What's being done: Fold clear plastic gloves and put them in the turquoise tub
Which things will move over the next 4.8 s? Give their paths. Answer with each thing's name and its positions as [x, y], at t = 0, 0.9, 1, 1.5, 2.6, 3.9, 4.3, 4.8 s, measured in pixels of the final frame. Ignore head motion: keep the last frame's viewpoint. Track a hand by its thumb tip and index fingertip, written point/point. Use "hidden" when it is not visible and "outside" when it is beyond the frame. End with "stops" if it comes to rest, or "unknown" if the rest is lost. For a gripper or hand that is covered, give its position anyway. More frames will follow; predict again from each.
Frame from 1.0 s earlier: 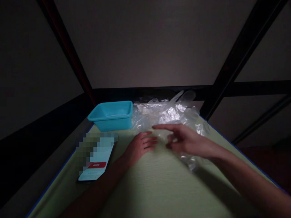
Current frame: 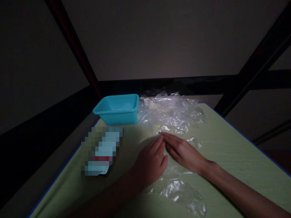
left hand: [165, 155]/[168, 144] [160, 164]/[160, 145] [158, 165]/[158, 145] [157, 165]/[156, 145] [166, 200]/[168, 162] [155, 192]/[161, 173] [153, 190]/[161, 173] [155, 189]/[162, 175]
right hand: [168, 146]/[157, 137] [180, 148]/[175, 132] [181, 147]/[177, 132] [164, 168]/[157, 148] outside/[195, 212] [182, 160]/[187, 162] [176, 168]/[170, 153] [171, 166]/[164, 147]

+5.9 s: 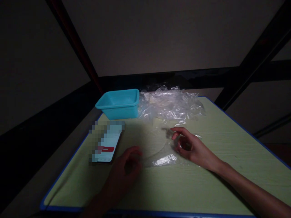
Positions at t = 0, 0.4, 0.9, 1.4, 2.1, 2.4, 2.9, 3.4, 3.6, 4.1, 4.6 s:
left hand: [138, 162]/[140, 150] [135, 160]/[135, 148] [136, 163]/[136, 149] [136, 165]/[138, 151] [167, 205]/[161, 165] [169, 207]/[163, 166] [165, 207]/[159, 166] [181, 210]/[167, 164] [192, 195]/[174, 154] [202, 197]/[174, 153] [178, 192]/[159, 156]
right hand: [176, 147]/[170, 132] [176, 147]/[170, 132] [175, 149]/[169, 133] [175, 151]/[168, 135] [172, 209]/[162, 167] [172, 216]/[162, 169] [170, 212]/[163, 168] [171, 185]/[172, 152] [172, 180]/[171, 149] [173, 181]/[169, 151] [172, 178]/[168, 150]

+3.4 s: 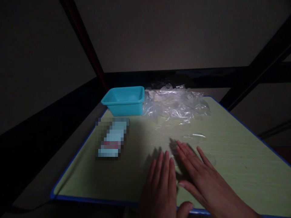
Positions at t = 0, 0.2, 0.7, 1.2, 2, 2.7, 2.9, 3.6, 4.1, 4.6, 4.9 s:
clear plastic glove: [171, 147] [172, 147] [172, 147] [171, 148] [171, 148] [176, 154] [176, 156] [181, 156] stops
left hand: [185, 205]/[173, 161] [197, 192]/[180, 152] [207, 194]/[179, 151] [182, 189]/[164, 153] [143, 189]/[144, 161] [147, 189]/[147, 157] [166, 166]/[167, 146] [169, 143]/[171, 141] [170, 145]/[172, 138] [171, 146]/[170, 135] [171, 144]/[169, 137]
right hand: [176, 182]/[179, 150] [177, 177]/[177, 147] [177, 178]/[175, 149] [177, 175]/[174, 148] [179, 204]/[171, 163] [189, 202]/[175, 173] [191, 151]/[182, 138] [184, 124]/[187, 124] [187, 121]/[189, 120] [190, 127]/[191, 130] [193, 145]/[192, 141]

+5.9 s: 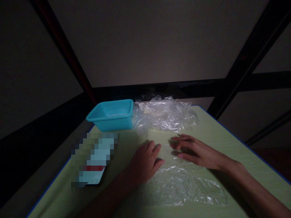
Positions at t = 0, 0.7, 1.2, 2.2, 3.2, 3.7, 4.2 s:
clear plastic glove: [174, 176] [174, 176] [175, 178] [176, 181] [175, 178] [179, 179] [183, 179]
left hand: [162, 161]/[161, 147] [158, 156]/[163, 144] [156, 158]/[163, 151] [160, 166]/[164, 167] [163, 177]/[172, 172] [175, 205]/[185, 188] outside/[209, 215]
right hand: [177, 157]/[174, 154] [189, 133]/[183, 132] [187, 134]/[181, 135] [183, 140]/[177, 138] [190, 137]/[192, 146] [188, 142]/[189, 150] [184, 146]/[177, 144]

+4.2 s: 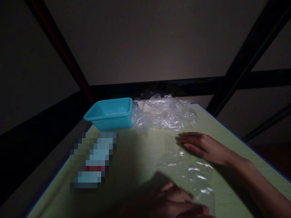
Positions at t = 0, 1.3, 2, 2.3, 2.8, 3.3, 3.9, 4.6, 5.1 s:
clear plastic glove: [184, 177] [173, 179] [174, 181] [173, 186] [172, 187] [171, 183] [172, 179] [173, 176] [173, 155]
left hand: outside/[210, 212] [146, 147]/[151, 135] [145, 147]/[152, 139] [148, 149]/[155, 147] [146, 153]/[155, 151] [146, 207]/[156, 172] [155, 188]/[160, 181] [152, 183]/[161, 177] unknown
right hand: [184, 144]/[176, 142] [185, 141]/[176, 138] [183, 143]/[173, 138] [195, 213]/[169, 165] outside [209, 217]/[184, 191] [206, 215]/[184, 191] [211, 198]/[186, 182] [188, 156]/[196, 171]

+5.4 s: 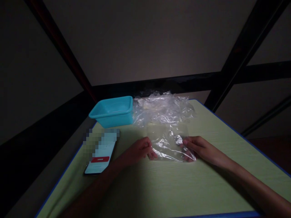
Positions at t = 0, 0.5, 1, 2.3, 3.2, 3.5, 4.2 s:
left hand: [153, 148]/[150, 150] [153, 149]/[151, 147] [154, 157]/[153, 143] [150, 153]/[147, 136] [151, 156]/[147, 133] [150, 153]/[145, 132] [148, 162]/[152, 148]
right hand: [180, 141]/[183, 150] [178, 140]/[185, 150] [180, 146]/[181, 138] [185, 146]/[183, 136] stops

